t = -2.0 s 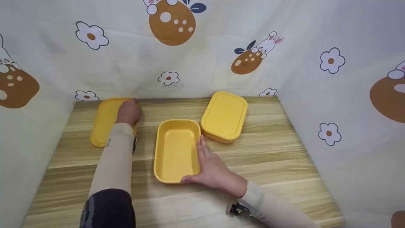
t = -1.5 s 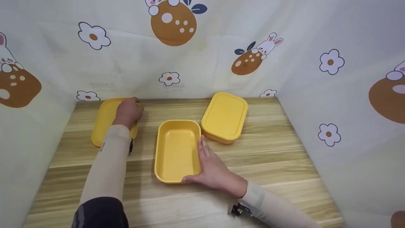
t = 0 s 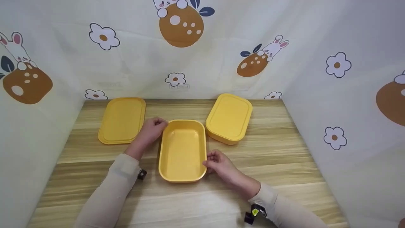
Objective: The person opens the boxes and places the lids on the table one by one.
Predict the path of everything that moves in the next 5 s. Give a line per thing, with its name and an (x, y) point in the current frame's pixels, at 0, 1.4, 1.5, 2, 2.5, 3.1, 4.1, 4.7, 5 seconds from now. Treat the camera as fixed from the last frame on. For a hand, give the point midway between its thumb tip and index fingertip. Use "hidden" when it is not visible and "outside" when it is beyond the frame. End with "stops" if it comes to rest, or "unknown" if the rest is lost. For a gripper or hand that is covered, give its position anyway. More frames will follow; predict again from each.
open yellow box: (183, 151) (183, 151) (183, 151) (184, 151) (183, 148) (184, 144) (184, 140) (182, 134) (181, 132)
left hand: (165, 125) (164, 127) (165, 127) (165, 127) (163, 124) (162, 122) (162, 118) (160, 112) (159, 109)
right hand: (202, 162) (202, 163) (202, 162) (202, 162) (202, 159) (204, 156) (205, 151) (203, 145) (202, 142)

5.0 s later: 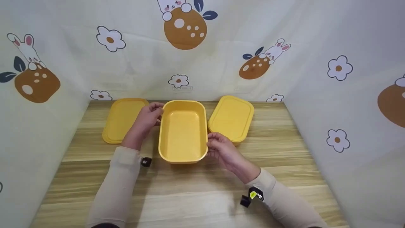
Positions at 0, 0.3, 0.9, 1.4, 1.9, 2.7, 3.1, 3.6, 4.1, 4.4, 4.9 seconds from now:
open yellow box: (184, 132) (182, 129) (176, 125) (172, 121) (169, 117) (166, 112) (164, 110) stops
left hand: (162, 110) (160, 108) (155, 105) (150, 101) (147, 97) (144, 92) (144, 91) (142, 91) (142, 91) (142, 91) (142, 95)
right hand: (204, 143) (202, 140) (196, 134) (192, 131) (188, 126) (184, 121) (183, 119) (182, 118) stops

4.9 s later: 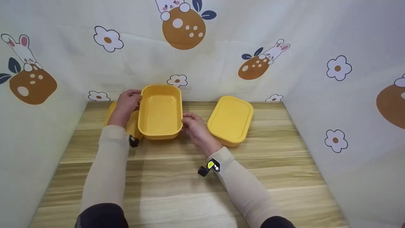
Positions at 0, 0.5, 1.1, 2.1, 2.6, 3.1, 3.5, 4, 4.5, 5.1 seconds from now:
left hand: (140, 96) (140, 100) (140, 100) (140, 103) (140, 103) (140, 104) (139, 104) (139, 104) (139, 104) (163, 110)
right hand: (179, 120) (178, 122) (178, 122) (178, 122) (177, 123) (177, 123) (177, 123) (177, 124) (178, 124) (203, 145)

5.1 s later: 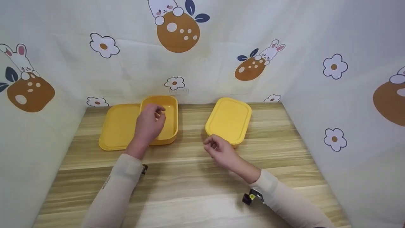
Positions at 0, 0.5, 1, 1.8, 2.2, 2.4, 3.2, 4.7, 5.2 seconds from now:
left hand: (161, 114) (191, 135) (192, 146) (196, 142) (199, 135) (199, 131) (205, 123) stops
right hand: (202, 147) (227, 144) (233, 145) (239, 140) (246, 127) (250, 120) (246, 108) stops

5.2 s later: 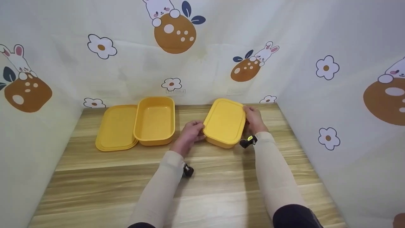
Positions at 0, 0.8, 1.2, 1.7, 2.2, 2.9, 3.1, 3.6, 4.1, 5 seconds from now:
yellow box with lid: (225, 123) (223, 124) (222, 127) (216, 132) (209, 137) (205, 141) stops
left hand: (202, 127) (201, 130) (200, 131) (194, 137) (187, 145) (182, 148) (182, 148) (182, 150) (182, 152) (184, 147)
right hand: (241, 109) (238, 109) (234, 112) (230, 116) (222, 119) (213, 118) (213, 118) (212, 119) stops

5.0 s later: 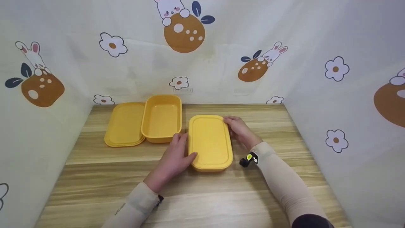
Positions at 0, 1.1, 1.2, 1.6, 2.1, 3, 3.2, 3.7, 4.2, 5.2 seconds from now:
left hand: (190, 145) (199, 150) stops

